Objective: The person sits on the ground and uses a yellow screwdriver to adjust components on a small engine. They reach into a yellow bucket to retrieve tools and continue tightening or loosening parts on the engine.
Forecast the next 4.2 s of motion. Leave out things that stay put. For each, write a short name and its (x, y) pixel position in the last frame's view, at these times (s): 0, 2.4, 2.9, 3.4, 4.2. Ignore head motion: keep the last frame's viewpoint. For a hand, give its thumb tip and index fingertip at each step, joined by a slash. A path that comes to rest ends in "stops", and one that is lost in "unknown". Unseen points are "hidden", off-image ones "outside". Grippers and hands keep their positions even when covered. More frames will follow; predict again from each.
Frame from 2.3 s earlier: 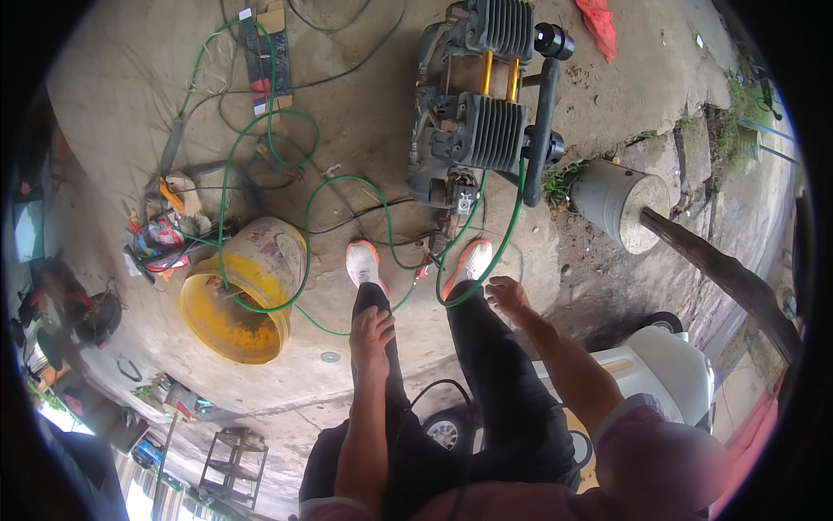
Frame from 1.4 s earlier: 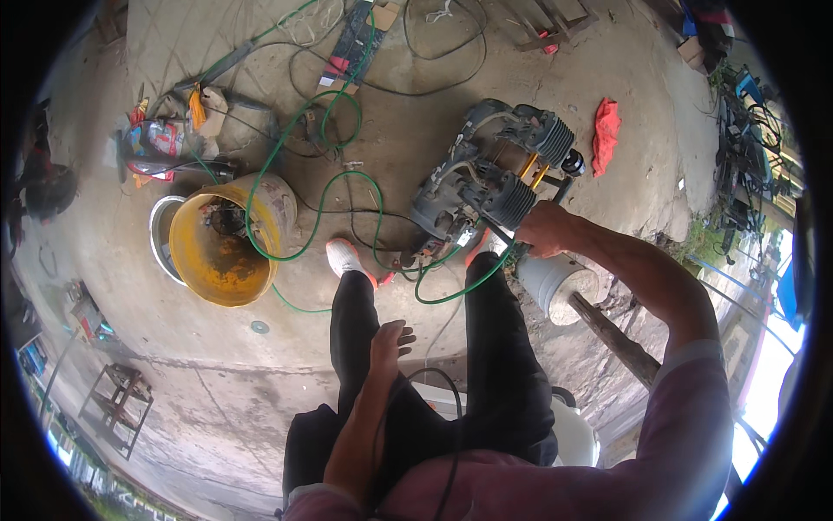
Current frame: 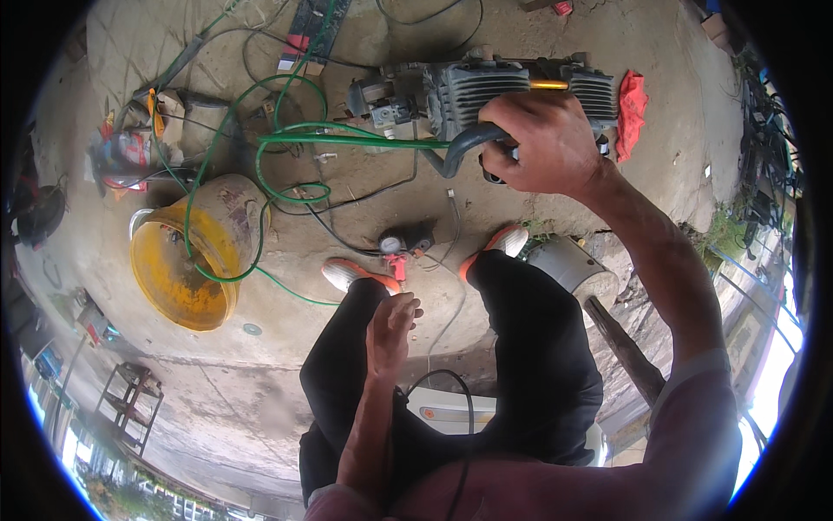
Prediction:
grey air compressor: (501, 104) hidden (509, 50) (502, 48) (506, 40)
left hand: (408, 312)/(410, 303) (265, 113)/(256, 110) (262, 119)/(257, 109) (284, 131)/(272, 120) (271, 124)/(256, 111)

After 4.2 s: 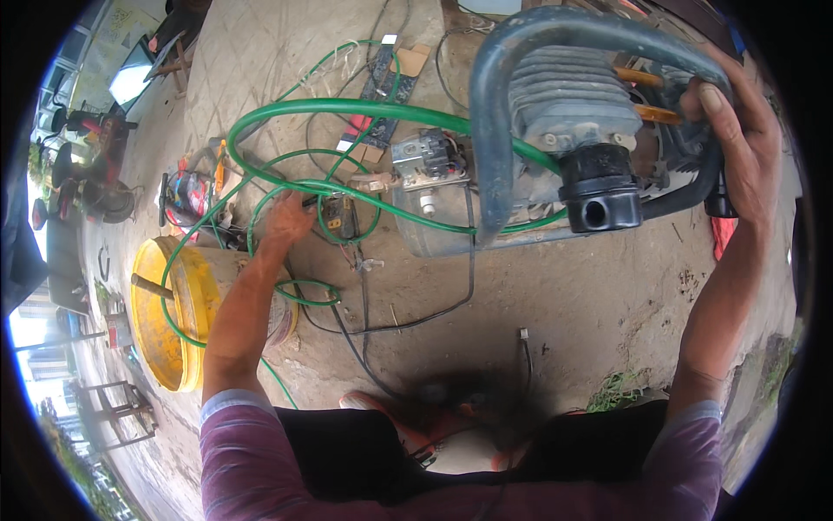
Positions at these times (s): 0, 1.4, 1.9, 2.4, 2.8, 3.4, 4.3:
grey air compressor: (579, 130) hidden (582, 151) stops
yellow bucket: (195, 310) (195, 310) (195, 310) (203, 307) (189, 306) (204, 318) (223, 315)
left hand: (313, 209)/(302, 192) (405, 243)/(397, 231) (334, 272)/(330, 252) (163, 322)/(160, 313) (191, 324)/(185, 328) (282, 376)/(257, 321) (198, 333)/(187, 305)

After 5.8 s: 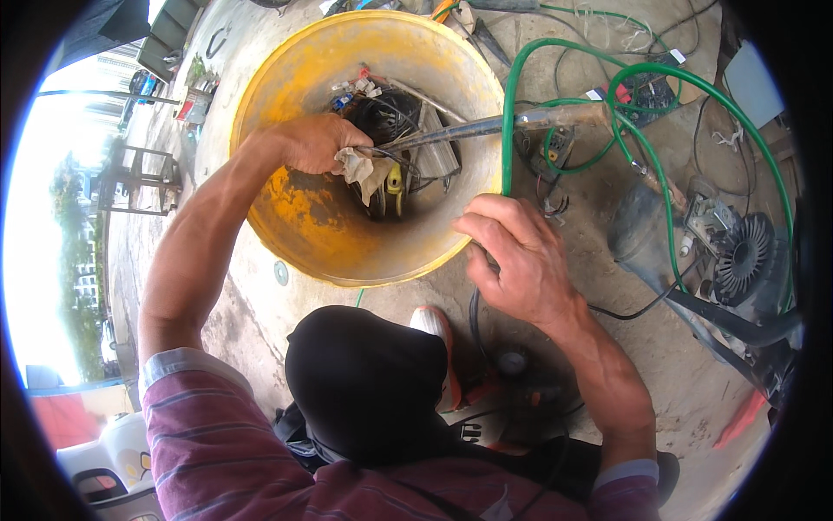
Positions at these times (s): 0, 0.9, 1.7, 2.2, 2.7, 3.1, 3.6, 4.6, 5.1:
yellow bucket: (371, 147) (382, 131) (391, 135) (371, 119) (355, 131) (337, 125) (362, 123) (388, 131) (411, 137)
left hand: (344, 173)/(366, 165) (386, 220)/(400, 203) (415, 177)/(422, 165) (414, 198)/(420, 187) (399, 210)/(405, 201) (392, 192)/(398, 185) (402, 182)/(390, 184) (363, 156)/(349, 160) (310, 144)/(299, 155)
right hand: (483, 246)/(465, 223) (403, 216)/(399, 201) (370, 198)/(364, 182) (386, 193)/(369, 168) (401, 229)/(376, 203) (421, 209)/(393, 179) (397, 224)/(381, 197) (367, 194)/(356, 170) (392, 211)/(376, 168)

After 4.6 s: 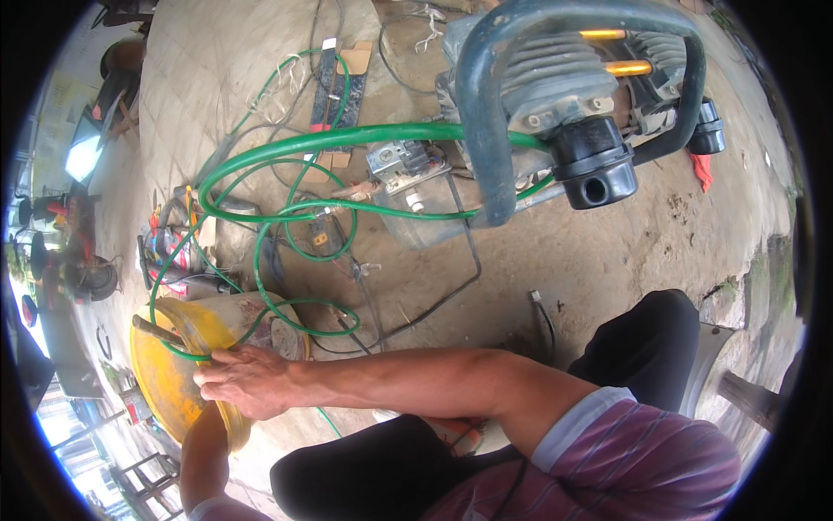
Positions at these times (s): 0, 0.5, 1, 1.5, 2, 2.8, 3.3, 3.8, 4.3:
yellow bucket: (208, 358) (214, 355) (226, 364) stops
yellow screwdriver: hidden hidden (268, 456) (399, 340) (420, 304) (436, 297) (449, 278) (469, 268) (471, 268)
left hand: (232, 367)/(230, 375) (198, 392)/(201, 402) (297, 496)/(307, 463) (366, 262)/(375, 276) (402, 222)/(406, 231) (398, 213)/(409, 220) (353, 147)/(333, 138) (332, 140)/(323, 132) (345, 137)/(345, 135)
right hand: (237, 400)/(219, 393) (250, 400)/(218, 389) (340, 467)/(324, 441) (423, 387)/(413, 384) (432, 334)/(403, 347) (460, 294)/(432, 338) (458, 284)/(433, 325) (474, 272)/(443, 320) (475, 266)/(448, 307)

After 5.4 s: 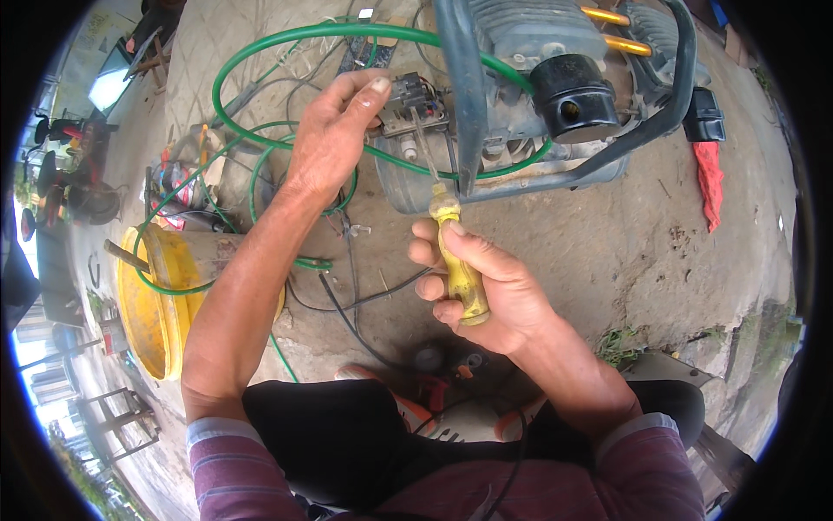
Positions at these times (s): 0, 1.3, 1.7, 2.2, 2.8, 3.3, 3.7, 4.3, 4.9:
yellow screwdriver: (450, 228) (450, 224) (441, 235) (412, 235) (370, 249) (370, 232) (365, 230) (362, 231) (352, 234)
left hand: (383, 82)/(384, 80) (381, 86)/(382, 83) (368, 89)/(375, 84) (348, 87)/(348, 78) (370, 243)/(336, 192) (398, 291)/(327, 198) (386, 294)/(324, 201) (382, 293)/(324, 202) (369, 292)/(315, 203)
right hand: (452, 223)/(420, 232) (471, 211)/(427, 223) (447, 212)/(430, 217) (397, 217)/(393, 225) (372, 214)/(378, 201) (388, 203)/(414, 152) (388, 174)/(415, 126) (381, 168)/(398, 144) (397, 126)/(405, 122)

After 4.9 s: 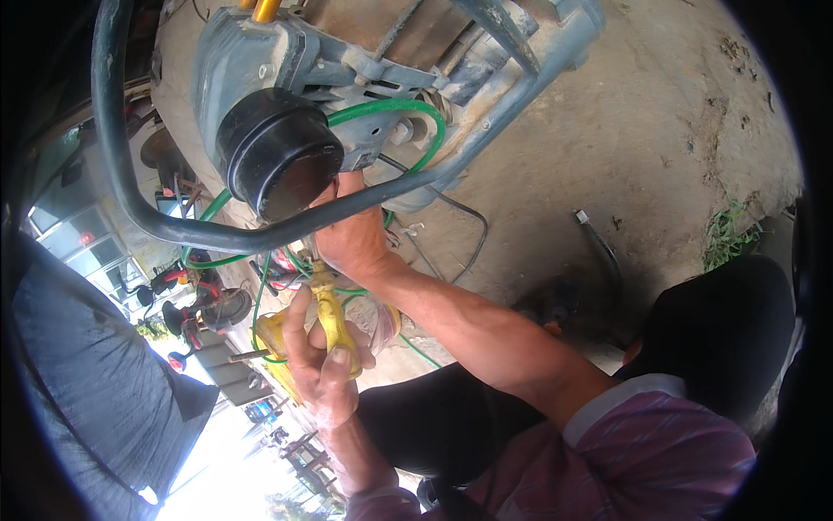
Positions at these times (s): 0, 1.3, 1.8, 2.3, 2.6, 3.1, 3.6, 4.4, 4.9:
yellow screwdriver: (327, 303) (295, 308) (319, 303) (332, 311) (350, 305) (354, 303) (365, 300) (371, 303) (372, 299)
left hand: (342, 349)/(301, 291) (286, 342)/(278, 311) (307, 330)/(327, 317) (314, 332)/(348, 326) (351, 327)/(365, 326) (355, 331)/(373, 319) (358, 322)/(383, 310) (366, 324)/(393, 309) (368, 323)/(394, 307)
right hand: (321, 186)/(327, 172) (307, 195)/(312, 171) (315, 179)/(325, 163) (314, 176)/(319, 159) (320, 180)/(325, 163) (322, 211)/(328, 208) (333, 231)/(335, 247) stops

